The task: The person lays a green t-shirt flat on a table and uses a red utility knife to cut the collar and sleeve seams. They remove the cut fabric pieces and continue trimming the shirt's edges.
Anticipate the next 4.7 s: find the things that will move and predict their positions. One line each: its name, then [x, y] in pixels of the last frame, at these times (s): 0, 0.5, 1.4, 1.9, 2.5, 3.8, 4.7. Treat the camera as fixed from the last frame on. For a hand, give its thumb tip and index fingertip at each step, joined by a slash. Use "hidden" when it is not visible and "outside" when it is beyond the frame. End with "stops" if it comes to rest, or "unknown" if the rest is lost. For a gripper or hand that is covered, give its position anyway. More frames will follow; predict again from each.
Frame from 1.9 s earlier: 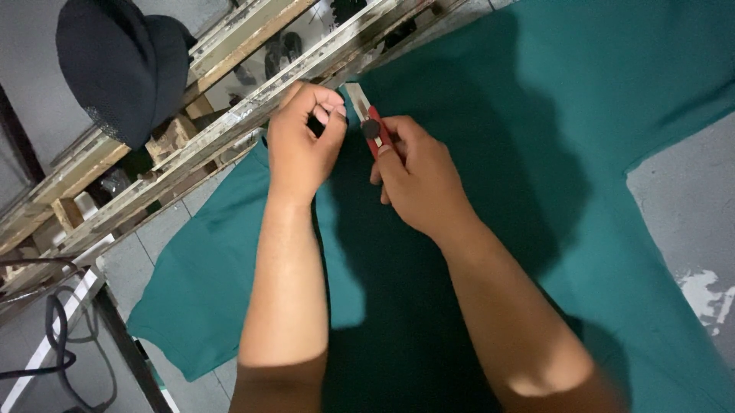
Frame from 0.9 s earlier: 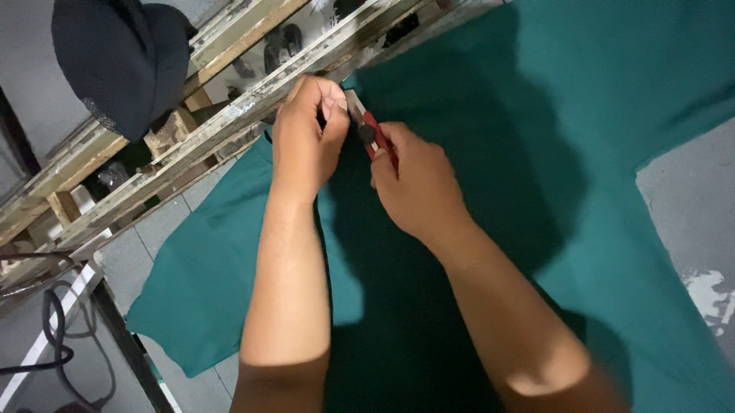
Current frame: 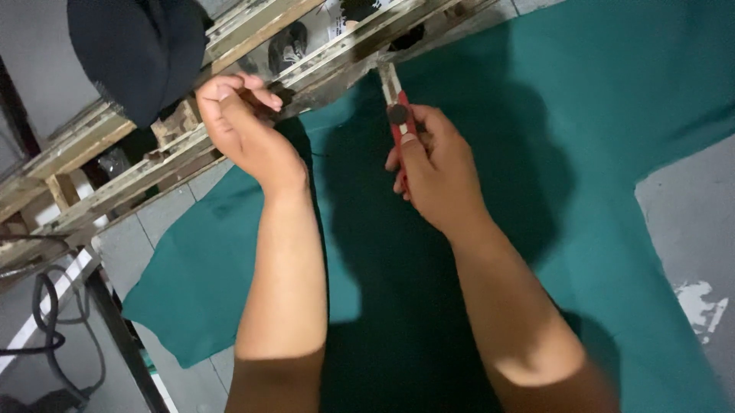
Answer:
red utility knife: [402, 126] [398, 132] [423, 113] [493, 93] [489, 85] stops
green t-shirt: [442, 275] [433, 278] [435, 289] [421, 284] [416, 278] [405, 281] [410, 277]
left hand: [225, 93]/[242, 88] [323, 115]/[321, 104] [292, 149]/[282, 160] [273, 155]/[274, 163] [255, 162]/[258, 162] [256, 156]/[266, 156] [298, 169]/[296, 140]
right hand: [405, 133]/[395, 112] [409, 138]/[400, 114] [431, 118]/[425, 91] [489, 104]/[497, 57] [392, 159]/[376, 139] [403, 79]/[402, 81] [396, 98]/[383, 82]

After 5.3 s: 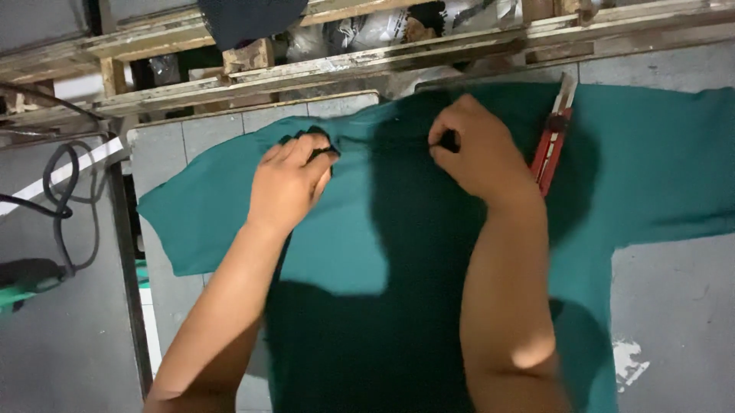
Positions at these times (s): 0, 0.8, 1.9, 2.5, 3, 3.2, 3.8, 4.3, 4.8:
green t-shirt: [419, 275] [421, 278] [420, 271] [418, 270] [417, 264] stops
left hand: [331, 159]/[330, 161] [339, 173]/[336, 172] [406, 158]/[406, 141] [450, 172]/[447, 163] [442, 153]/[454, 118] [445, 154]/[453, 111] [445, 162]/[462, 144] [446, 159]/[460, 146] [438, 153]/[444, 141]
right hand: [434, 149]/[434, 144] [434, 162]/[436, 161] [450, 138]/[448, 138] [461, 117]/[467, 110] [487, 112]/[474, 103] [493, 116]/[475, 107] [491, 112]/[474, 107] [487, 107]/[473, 102] [503, 98]/[493, 92]

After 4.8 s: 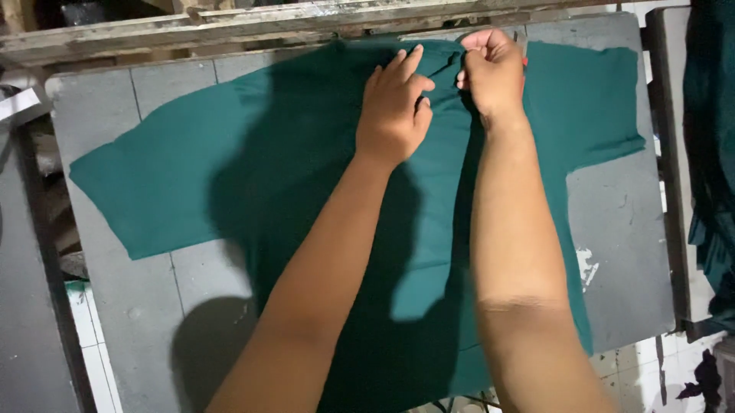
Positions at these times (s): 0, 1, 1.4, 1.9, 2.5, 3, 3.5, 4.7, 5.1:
red utility knife: [525, 76] [567, 110] [653, 223] [647, 224] [635, 220] stops
green t-shirt: [402, 212] [403, 228] [403, 228] [443, 226] [461, 222] [467, 217] [424, 214] [456, 213] [447, 211]
left hand: [425, 97]/[430, 86] [467, 125]/[468, 86] [474, 131]/[470, 94] [665, 144]/[625, 138] [610, 140]/[600, 143] [663, 107]/[647, 78] [601, 65]/[588, 72] [615, 70]/[600, 79] [588, 62]/[564, 77]
right hand: [471, 50]/[464, 44] [558, 126]/[572, 118] [665, 234]/[667, 213] [663, 230]/[661, 212] [687, 150]/[672, 134] [653, 164]/[643, 154] [696, 99]/[689, 94] [656, 78]/[662, 63] [658, 73]/[658, 81]

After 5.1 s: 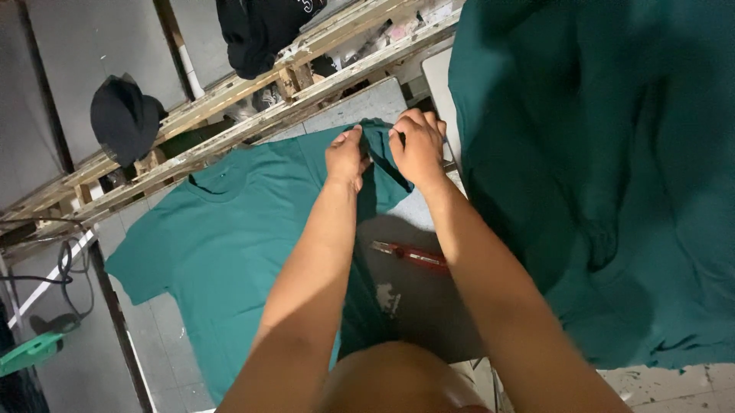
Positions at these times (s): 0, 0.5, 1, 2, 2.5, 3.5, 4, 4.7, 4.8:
left hand: [359, 126]/[361, 135] [356, 130]/[357, 130] [378, 180]/[382, 165] [382, 225]/[385, 205] [382, 224]/[387, 205] [386, 204]/[385, 188] [397, 180]/[386, 153] [343, 234]/[332, 206] [308, 245]/[292, 219]
right hand: [390, 132]/[396, 137] [393, 129]/[399, 135] [394, 131]/[400, 134] [421, 211]/[407, 198] [422, 212]/[409, 199] [414, 208]/[409, 195] [410, 154]/[413, 144] [379, 136]/[376, 113] [364, 167]/[356, 133]

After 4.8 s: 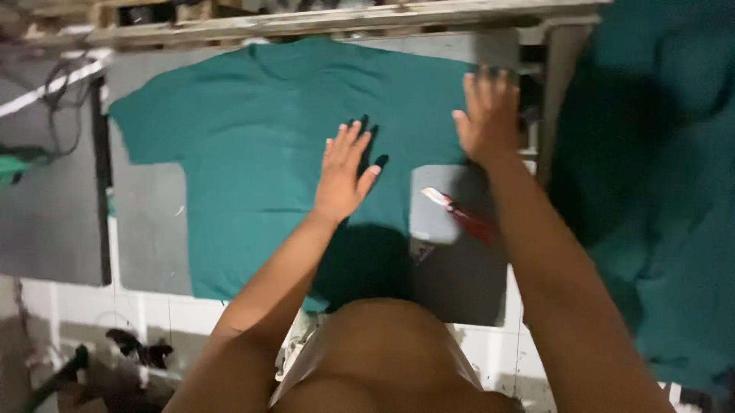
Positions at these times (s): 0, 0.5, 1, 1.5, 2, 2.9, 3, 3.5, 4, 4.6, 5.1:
green t-shirt: [299, 170] [299, 170] [310, 167] [281, 171] [275, 167] [278, 171] [281, 172] [281, 170] [276, 168] [285, 164] [287, 167]
left hand: [375, 166]/[367, 133] [186, 218]/[170, 199] [148, 151]/[138, 150] [105, 143]/[103, 131] [106, 111]/[101, 98] [99, 101]/[104, 96] [107, 106]/[112, 99] [102, 110]/[109, 102] [101, 108]/[113, 107] [114, 110]/[116, 109] [99, 110]/[102, 110]
right hand: [455, 112]/[468, 73] [386, 135]/[387, 105] [243, 213]/[247, 185] [129, 139]/[135, 133] [123, 110]/[133, 111] [128, 104]/[135, 102] [128, 105]/[137, 103] [125, 105]/[130, 108] [107, 101]/[115, 104] [105, 102]/[112, 103] [112, 98]/[114, 102]

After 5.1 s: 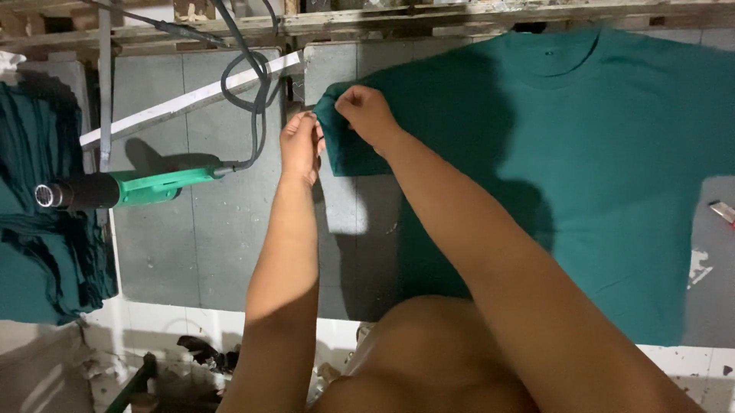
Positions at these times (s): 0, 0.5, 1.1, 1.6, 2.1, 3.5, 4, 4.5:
green t-shirt: [549, 181] [553, 180] [554, 183] [555, 181] [555, 180] [560, 178] [534, 182] [560, 200]
left hand: [315, 118]/[319, 118] [319, 113]/[323, 117] [316, 113]/[321, 121] [319, 112]/[326, 119] [337, 179]/[327, 177] [349, 108]/[340, 89] [300, 92]/[294, 90] [469, 241]/[472, 221]
right hand: [338, 104]/[337, 108] [343, 98]/[335, 99] [341, 112]/[337, 116] [348, 103]/[342, 108] [350, 102]/[345, 105] [463, 173]/[462, 160] [591, 232]/[625, 206] [596, 232]/[630, 206]

